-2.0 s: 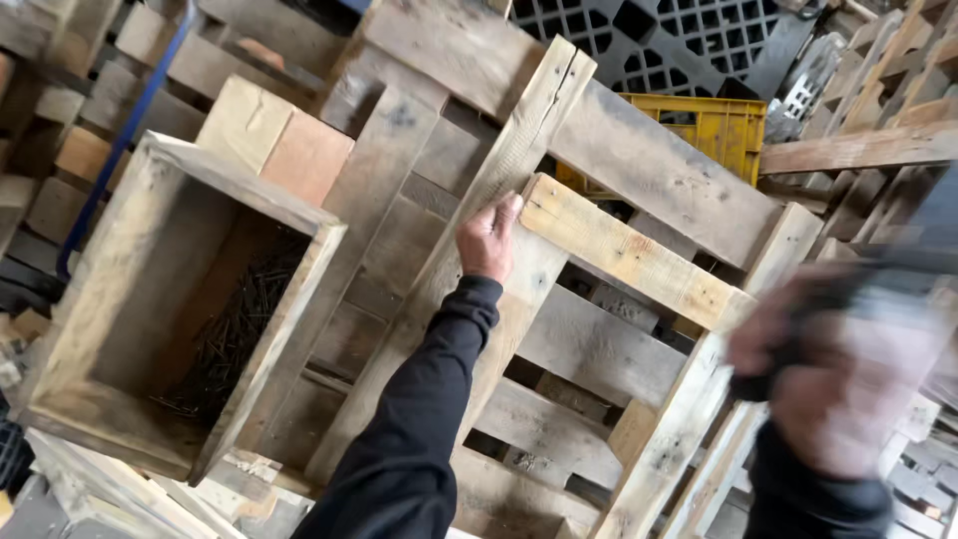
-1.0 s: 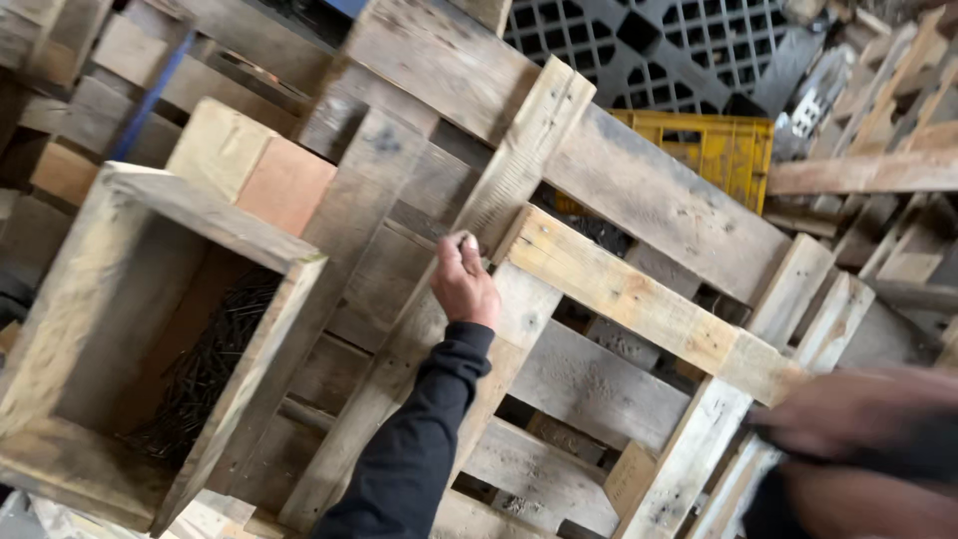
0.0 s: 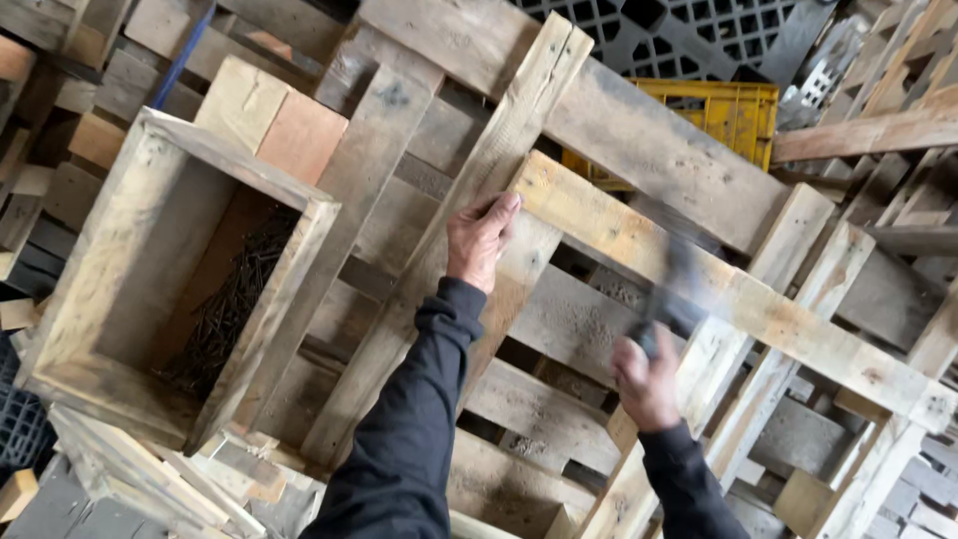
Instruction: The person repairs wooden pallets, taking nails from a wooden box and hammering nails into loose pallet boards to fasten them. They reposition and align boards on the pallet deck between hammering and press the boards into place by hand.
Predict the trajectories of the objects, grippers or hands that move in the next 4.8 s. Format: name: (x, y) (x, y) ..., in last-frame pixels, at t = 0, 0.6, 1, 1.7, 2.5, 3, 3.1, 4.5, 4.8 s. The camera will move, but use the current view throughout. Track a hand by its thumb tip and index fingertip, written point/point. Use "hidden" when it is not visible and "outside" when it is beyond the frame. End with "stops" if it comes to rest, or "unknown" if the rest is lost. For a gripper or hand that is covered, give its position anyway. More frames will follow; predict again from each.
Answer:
claw hammer with black grip: (663, 292) (606, 281) (616, 251) (782, 367) (866, 285) (743, 285) (636, 305) (623, 268) (926, 400)
few steel nails: (501, 202) (501, 190) (505, 191) (443, 185) (448, 188) (451, 190) (453, 191) (472, 204) (473, 204)
left hand: (509, 196)/(519, 201) (533, 192)/(531, 184) (517, 192)/(519, 171) (442, 179)/(451, 182) (445, 167)/(435, 155) (449, 173)/(456, 181) (479, 183)/(483, 188) (478, 180)/(488, 184) (479, 196)/(482, 188)
right hand: (630, 332)/(628, 329) (609, 342)/(609, 349) (619, 326)/(614, 327) (668, 333)/(645, 316) (733, 313)/(688, 280) (662, 344)/(639, 333) (619, 347)/(612, 357) (635, 302)/(630, 317) (798, 382)/(746, 313)

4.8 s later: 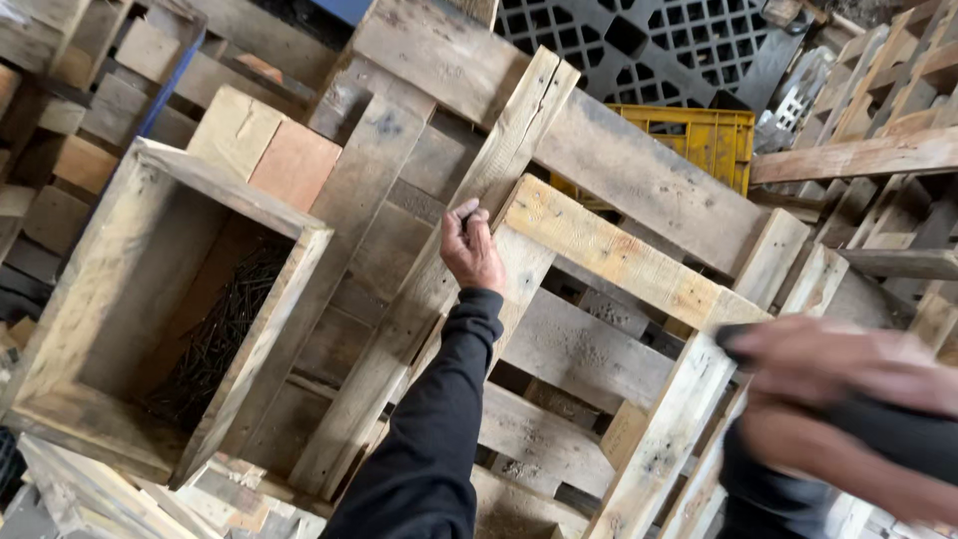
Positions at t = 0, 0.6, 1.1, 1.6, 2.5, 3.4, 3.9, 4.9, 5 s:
claw hammer with black grip: (891, 427) (602, 288) (598, 296) (619, 357) (653, 484) outside (645, 461) (809, 440) (813, 441)
few steel nails: (467, 223) hidden hidden (450, 268) hidden hidden hidden hidden hidden
left hand: (473, 216)/(476, 208) (453, 205)/(466, 210) (455, 206)/(462, 206) (447, 248)/(457, 234) (665, 290)/(652, 299) (717, 296)/(702, 291) (727, 304)/(713, 299) stops
right hand: (774, 407)/(727, 340) (626, 318)/(618, 339) (595, 345)/(590, 363) (664, 420)/(689, 417) outside/(710, 537) outside (698, 523)/(719, 517) (777, 474)/(779, 488) (787, 476)/(785, 490)

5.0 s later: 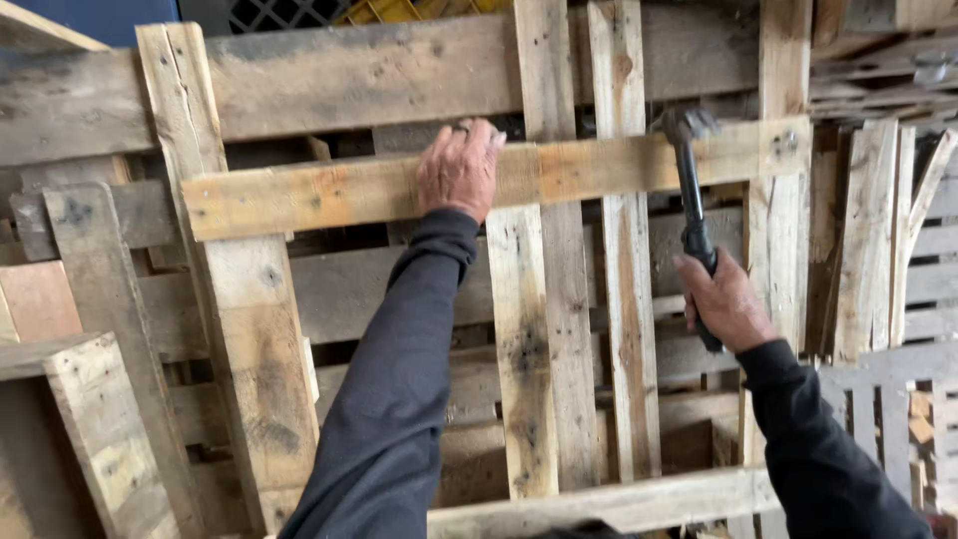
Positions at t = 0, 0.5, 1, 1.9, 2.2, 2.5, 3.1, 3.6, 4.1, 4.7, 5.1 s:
claw hammer with black grip: (692, 202) (750, 194) (487, 378) (572, 303) (584, 248) (582, 240) (583, 242) (571, 222) (601, 217) (843, 177) (588, 213)
few steel nails: hidden hidden hidden (458, 141) (474, 139) (464, 125) (473, 144) (492, 144) (405, 118) (398, 121) (395, 124)
left hand: (499, 135)/(484, 141) (503, 136)/(483, 143) (509, 141)/(492, 150) (496, 147)/(491, 144) (488, 142)/(489, 139) (468, 126)/(474, 129) (500, 156)/(497, 146) (506, 158)/(509, 150) (416, 127)/(410, 114) (408, 125)/(405, 114) (405, 123)/(401, 119)
right hand: (679, 257)/(693, 271) (739, 262)/(755, 274) (576, 391)/(576, 357) (575, 371)/(582, 351) (575, 314)/(589, 316) (572, 309)/(586, 312) (571, 305)/(579, 312) (574, 294)/(579, 299) (626, 282)/(620, 288) (771, 238)/(742, 246) (596, 278)/(595, 295)

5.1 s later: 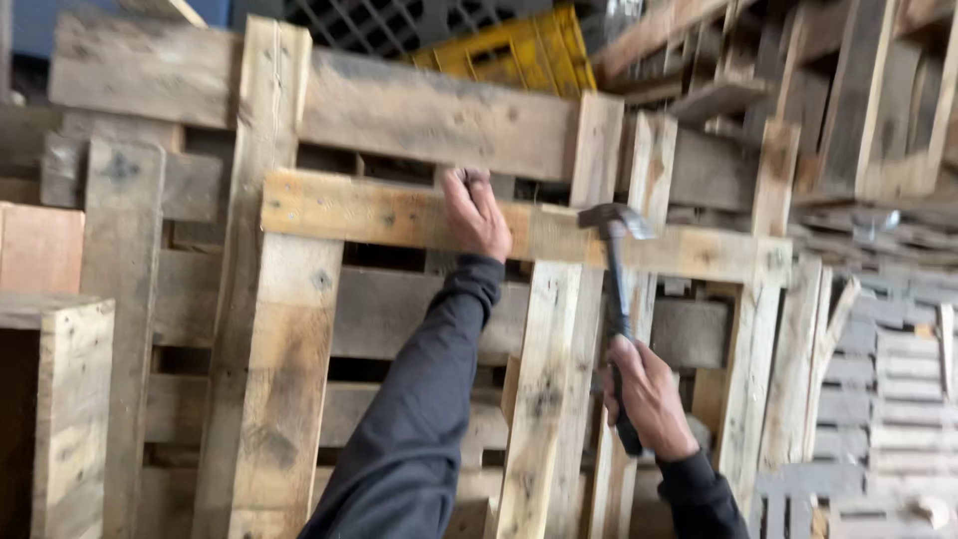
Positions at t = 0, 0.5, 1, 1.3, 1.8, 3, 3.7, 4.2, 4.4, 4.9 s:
claw hammer with black grip: (618, 292) (593, 295) (605, 326) (612, 339) (608, 332) (895, 439) (619, 319) (623, 299) (664, 317) (488, 352)
few steel nails: (469, 178) (489, 225) (522, 235) (512, 237) (543, 232) (490, 175) (488, 168) hidden hidden hidden
left hand: (478, 180)/(475, 176) (478, 209)/(480, 196) (521, 209)/(522, 210) (513, 239)/(515, 229) (562, 242)/(553, 240) (488, 177)/(491, 165) (487, 169)/(487, 148) (6, 477)/outside outside (17, 473)/(8, 470)
right hand: (619, 349)/(610, 364) (596, 350)/(592, 368) (596, 367)/(589, 374) (599, 377)/(590, 378) (599, 381)/(592, 391) (805, 423)/(739, 372) (622, 357)/(609, 373) (617, 352)/(601, 365) (636, 373)/(615, 379) (516, 375)/(518, 370)

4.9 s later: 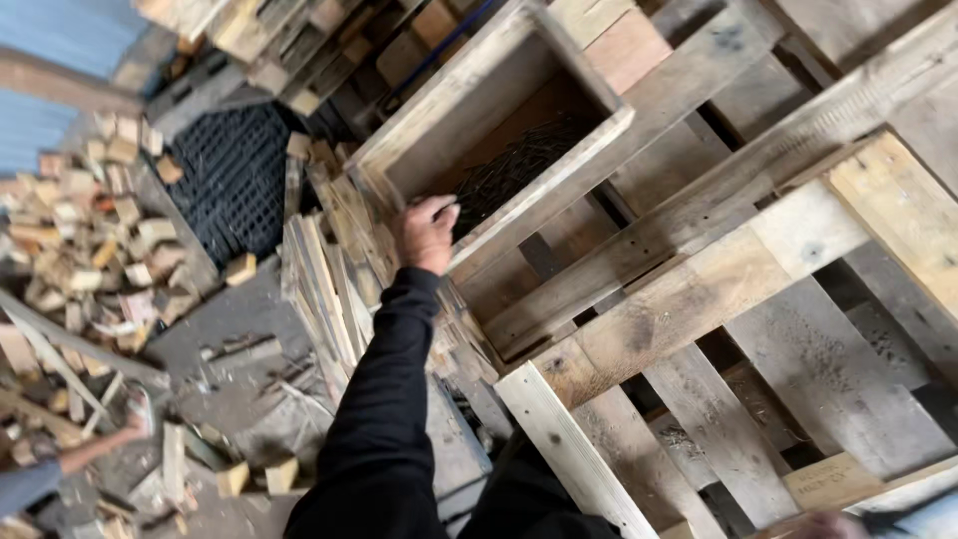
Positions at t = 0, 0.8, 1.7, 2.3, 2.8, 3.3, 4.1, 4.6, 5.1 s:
claw hammer with black grip: (893, 485) (598, 281) (613, 292) outside outside outside outside outside outside
few steel nails: hidden hidden (469, 167) (917, 448) outside outside hidden hidden outside
left hand: (454, 204)/(449, 197) (478, 173)/(465, 166) (469, 155)/(479, 154) (918, 461)/(925, 459) outside outside outside outside outside
right hand: (817, 505)/(808, 498) (592, 338)/(600, 353) (607, 351)/(614, 361) outside outside outside outside outside outside

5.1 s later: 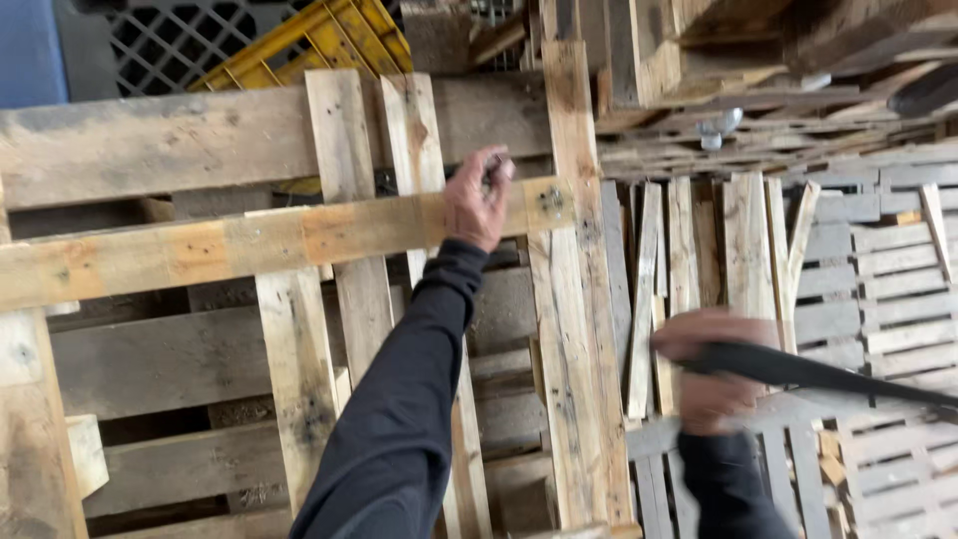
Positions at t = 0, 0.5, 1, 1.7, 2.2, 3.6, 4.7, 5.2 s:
claw hammer with black grip: (823, 377) (597, 297) (607, 275) (854, 335) (877, 284) outside hidden hidden
few steel nails: (494, 169) (532, 200) (537, 201) hidden hidden hidden hidden hidden
left hand: (508, 161)/(498, 146) (536, 206)/(533, 200) (539, 213)/(538, 204) (484, 165)/(472, 210) (488, 162)/(475, 206) (46, 516)/(36, 529) outside/(399, 523) outside
right hand: (755, 355)/(692, 328) (602, 345)/(594, 355) (618, 334)/(610, 344) (906, 378)/(834, 346) (927, 365)/(872, 306) (427, 445)/(427, 431) (426, 496)/(435, 504) (413, 503)/(422, 494)

